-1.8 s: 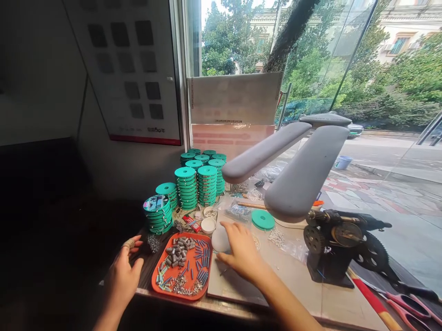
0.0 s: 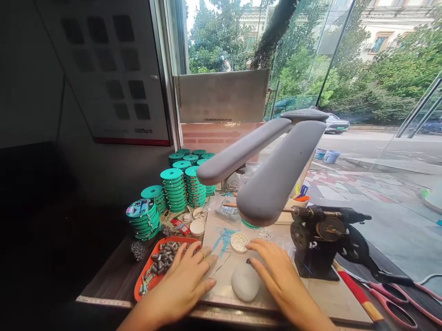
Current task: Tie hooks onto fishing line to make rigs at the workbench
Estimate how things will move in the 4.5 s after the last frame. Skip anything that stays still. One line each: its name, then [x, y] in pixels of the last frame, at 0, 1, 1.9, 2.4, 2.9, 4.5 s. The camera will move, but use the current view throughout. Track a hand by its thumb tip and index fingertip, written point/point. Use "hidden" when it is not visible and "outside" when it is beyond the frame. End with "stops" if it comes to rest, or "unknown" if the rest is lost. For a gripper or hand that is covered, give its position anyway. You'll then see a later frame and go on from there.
left hand: [213, 279]/[216, 258] [207, 260]/[212, 251] [214, 258]/[218, 243] [221, 228]/[221, 219] [213, 219]/[215, 220] outside
right hand: [254, 257]/[244, 247] [223, 229]/[228, 226] [228, 226]/[230, 228] [226, 227]/[228, 229] [226, 223]/[227, 223] outside

